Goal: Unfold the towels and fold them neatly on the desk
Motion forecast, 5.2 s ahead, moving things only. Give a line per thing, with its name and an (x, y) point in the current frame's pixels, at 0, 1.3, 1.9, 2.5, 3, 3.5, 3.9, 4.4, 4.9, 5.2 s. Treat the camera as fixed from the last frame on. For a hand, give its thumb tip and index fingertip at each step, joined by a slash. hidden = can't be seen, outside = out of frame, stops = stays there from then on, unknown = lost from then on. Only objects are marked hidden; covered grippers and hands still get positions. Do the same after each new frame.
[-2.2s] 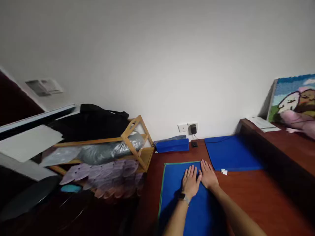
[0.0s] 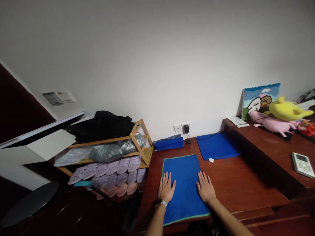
left hand: (174, 181)/(170, 172) (171, 195)/(167, 185) (195, 208)/(193, 193) (169, 214)/(167, 201) (202, 204)/(200, 191) (165, 213)/(162, 199) (165, 213)/(163, 200) (193, 192)/(191, 180) (167, 190)/(163, 181) (168, 190)/(164, 181)
right hand: (197, 183)/(198, 174) (202, 198)/(202, 186) (202, 199)/(201, 186) (204, 204)/(203, 191) (204, 205)/(202, 192) (204, 206)/(203, 192) (200, 191)/(200, 181) (200, 192)/(200, 181) (200, 192)/(200, 181) (197, 181)/(197, 172)

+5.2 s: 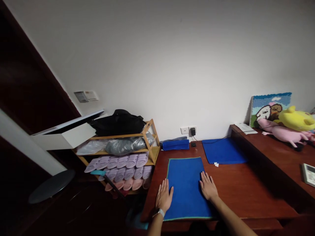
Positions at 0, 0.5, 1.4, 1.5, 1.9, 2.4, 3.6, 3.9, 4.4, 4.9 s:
folded blue towels with white tags: (223, 151) (223, 151) (223, 151) (223, 151) (223, 151) (223, 151) (223, 151) (223, 151) (222, 150) (225, 159)
left hand: (172, 187)/(169, 178) (176, 184)/(174, 174) (173, 180)/(169, 172) (172, 181)/(168, 172) (189, 174)/(187, 165) (178, 169)/(175, 163) (184, 163)/(181, 158) (170, 163)/(166, 159) (182, 195)/(181, 184) (170, 196)/(171, 187)

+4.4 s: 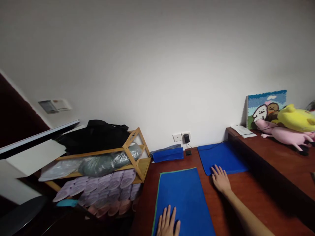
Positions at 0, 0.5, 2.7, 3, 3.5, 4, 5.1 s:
blue towel with green trim: (182, 202) (182, 202) (161, 230) outside outside (236, 192) (238, 210)
folded blue towels with white tags: (221, 158) (225, 169) (239, 214) (239, 214) (239, 214) (239, 214) hidden
left hand: (177, 222)/(176, 207) (162, 227)/(163, 212) outside outside outside (188, 165)/(184, 163) outside
right hand: (213, 175)/(212, 168) (219, 194)/(217, 182) (189, 174)/(189, 176) (204, 194)/(201, 188) outside (272, 159)/(269, 159) (287, 228)/(276, 222)

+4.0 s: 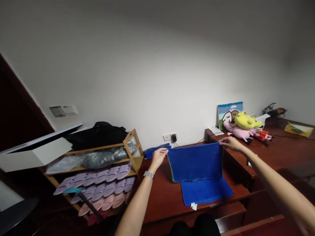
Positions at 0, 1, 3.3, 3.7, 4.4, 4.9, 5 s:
blue towel with green trim: (196, 163) (203, 180) (196, 153) stops
left hand: (169, 149)/(168, 150) (181, 203)/(185, 202) unknown
right hand: (218, 144)/(219, 145) (232, 190)/(229, 189) (196, 162)/(196, 157) (196, 165)/(197, 159) (189, 164)/(188, 162) (170, 155)/(168, 155) (169, 154)/(167, 154)

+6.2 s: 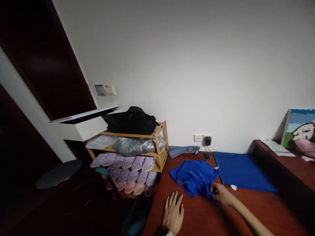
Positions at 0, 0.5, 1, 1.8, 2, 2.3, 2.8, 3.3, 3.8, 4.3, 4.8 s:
blue towel with white tag: (195, 178) (210, 218) (213, 222) (216, 228) (212, 217) (212, 217) (222, 224) outside outside outside outside
plain blue towel: hidden hidden hidden (202, 175) (199, 162) (184, 149) stops
left hand: (178, 206)/(182, 194) (179, 205)/(182, 193) (180, 204)/(182, 193) (181, 205)/(183, 195) (180, 206)/(183, 194) (181, 206)/(183, 194) (181, 202)/(183, 193) outside (179, 220)/(176, 214) (148, 206)/(147, 196) (125, 217)/(125, 202)
right hand: (212, 196)/(212, 192) (194, 197)/(200, 201) (235, 205)/(236, 213) (215, 160)/(213, 161) (201, 142)/(200, 142) (199, 170)/(199, 172) (249, 213)/(249, 213) outside outside unknown

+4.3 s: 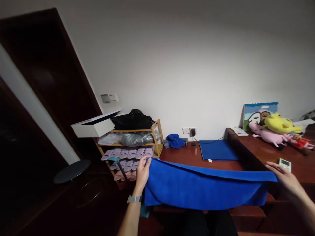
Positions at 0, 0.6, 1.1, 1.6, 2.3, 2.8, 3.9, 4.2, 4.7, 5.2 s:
blue towel with white tag: (206, 187) (204, 187) (206, 178) (198, 166) (198, 178) (199, 177) stops
left hand: (150, 157)/(149, 157) (139, 161)/(137, 160) (153, 149)/(151, 151) (153, 171)/(151, 172) (154, 194)/(156, 192) (158, 177)/(160, 175) (167, 167)/(166, 162) stops

